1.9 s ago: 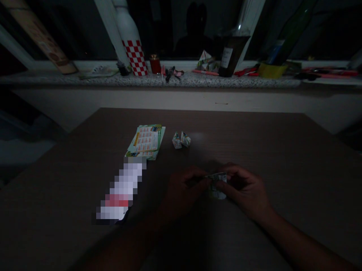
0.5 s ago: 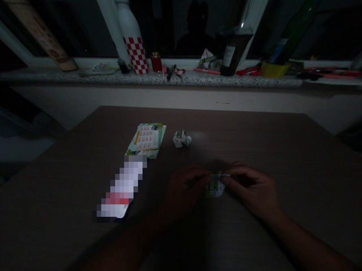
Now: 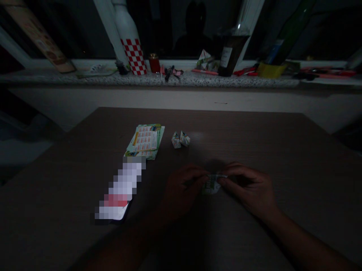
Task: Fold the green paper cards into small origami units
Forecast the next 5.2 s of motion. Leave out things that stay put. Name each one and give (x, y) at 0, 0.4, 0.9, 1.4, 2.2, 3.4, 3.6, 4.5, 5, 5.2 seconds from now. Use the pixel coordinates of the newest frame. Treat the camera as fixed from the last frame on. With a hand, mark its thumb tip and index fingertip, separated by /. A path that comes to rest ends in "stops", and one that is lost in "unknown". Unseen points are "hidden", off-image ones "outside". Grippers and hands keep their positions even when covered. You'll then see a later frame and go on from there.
folded green and white paper card: (212, 184) (212, 185) (212, 185) (212, 182) (211, 183) (208, 182) (207, 181) (207, 177) (207, 175) (206, 172)
left hand: (207, 177)/(212, 178) (208, 178)/(212, 178) (208, 178)/(212, 178) (207, 180)/(213, 180) (205, 179)/(212, 179) (203, 176)/(209, 178) (203, 175)/(207, 177) (199, 172)/(203, 174) (196, 169)/(199, 171) (195, 168)/(198, 168)
right hand: (220, 179)/(221, 178) (220, 180)/(221, 179) (220, 180)/(221, 179) (221, 184)/(219, 185) (222, 183)/(219, 185) (218, 181)/(216, 182) (218, 182)/(215, 180) (216, 181)/(213, 181) stops

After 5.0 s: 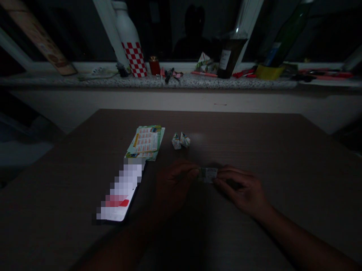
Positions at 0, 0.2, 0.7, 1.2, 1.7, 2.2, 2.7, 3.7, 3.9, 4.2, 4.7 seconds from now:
left hand: (196, 169)/(200, 172) (196, 169)/(198, 169) (193, 167)/(195, 167) (200, 175)/(202, 176) (204, 180)/(207, 178) (205, 182)/(206, 172) (204, 181)/(206, 177) (204, 183)/(204, 185) (203, 183)/(203, 186) (204, 184)/(202, 187) (205, 186)/(207, 189)
right hand: (217, 181)/(213, 183) (215, 181)/(213, 182) (214, 183)/(213, 183) (220, 181)/(216, 176) (217, 178)/(214, 182) (218, 178)/(214, 179) (218, 177)/(214, 178) (215, 180)/(213, 177) (214, 182)/(212, 178) (213, 183)/(210, 180) (214, 179)/(211, 181)

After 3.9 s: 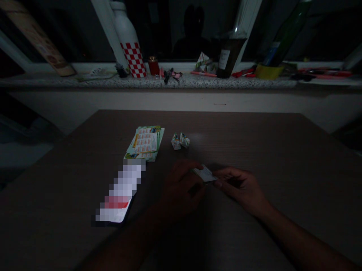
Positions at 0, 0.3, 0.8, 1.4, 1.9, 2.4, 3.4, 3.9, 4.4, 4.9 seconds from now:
left hand: (203, 183)/(202, 186) (203, 184)/(202, 188) (205, 186)/(207, 189) (207, 188)/(209, 188) (207, 194)/(211, 195) (207, 193)/(213, 190) (202, 189)/(209, 188) (199, 189)/(207, 188) (199, 178)/(197, 179) (200, 176)/(198, 176)
right hand: (214, 183)/(212, 178) (213, 183)/(210, 180) (213, 179)/(211, 181) (217, 174)/(217, 184) (219, 181)/(223, 188) (216, 180)/(226, 185) (219, 182)/(210, 174) (215, 186)/(205, 179) (214, 185)/(206, 176) (211, 182)/(207, 177)

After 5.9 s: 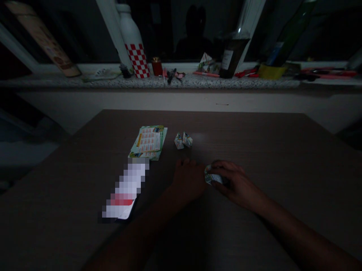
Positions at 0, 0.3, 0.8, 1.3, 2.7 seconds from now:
left hand: (205, 174)/(201, 173) (205, 174)/(202, 173) (205, 174)/(202, 173) (209, 177)/(201, 173) (200, 181)/(202, 175)

